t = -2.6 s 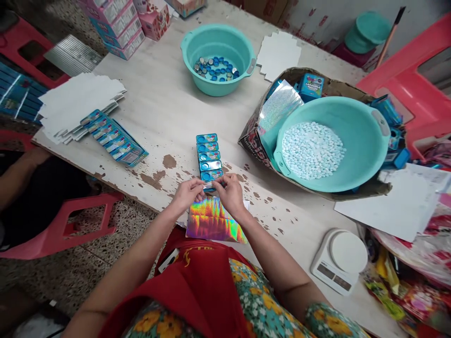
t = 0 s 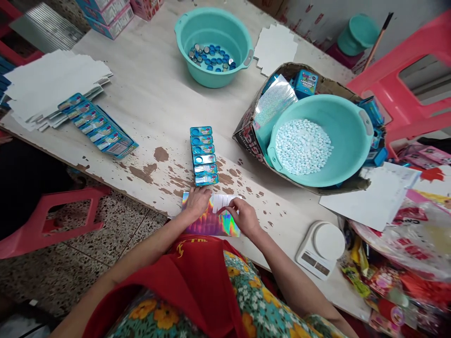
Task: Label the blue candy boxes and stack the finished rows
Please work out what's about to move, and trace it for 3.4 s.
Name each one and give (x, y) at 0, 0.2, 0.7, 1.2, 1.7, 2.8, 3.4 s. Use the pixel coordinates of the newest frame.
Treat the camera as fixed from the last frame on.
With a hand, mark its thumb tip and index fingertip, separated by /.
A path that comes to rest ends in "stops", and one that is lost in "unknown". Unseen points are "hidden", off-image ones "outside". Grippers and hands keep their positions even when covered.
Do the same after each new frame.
small holographic label strip: (221, 209) (225, 205) (205, 177) (198, 157) (201, 160) stops
small holographic label strip: hidden hidden hidden hidden hidden (212, 207) (210, 187)
left hand: (212, 195)/(212, 195) (221, 201)/(222, 193) (202, 178)/(202, 177) (192, 159)/(193, 156) (188, 178)/(194, 166) (208, 194)/(207, 197) (210, 190)/(211, 194)
right hand: (227, 207)/(230, 209) (230, 203)/(235, 205) (210, 178)/(217, 180) (204, 158)/(208, 156) (211, 155)/(215, 154) (215, 211)/(212, 208) (214, 186)/(215, 189)

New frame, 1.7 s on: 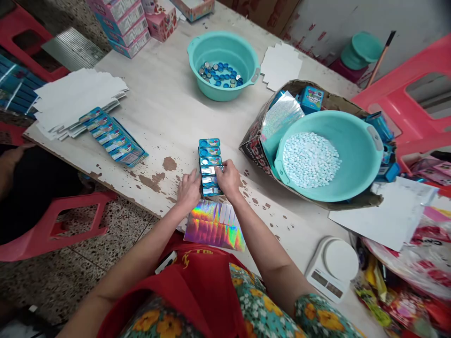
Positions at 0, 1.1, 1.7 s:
small holographic label strip: hidden (219, 218) (219, 199)
left hand: (196, 188)/(203, 176) (215, 205)/(214, 207) (219, 203)/(220, 206)
right hand: (220, 166)/(223, 166) (222, 223)/(219, 219) (223, 199)/(224, 202)

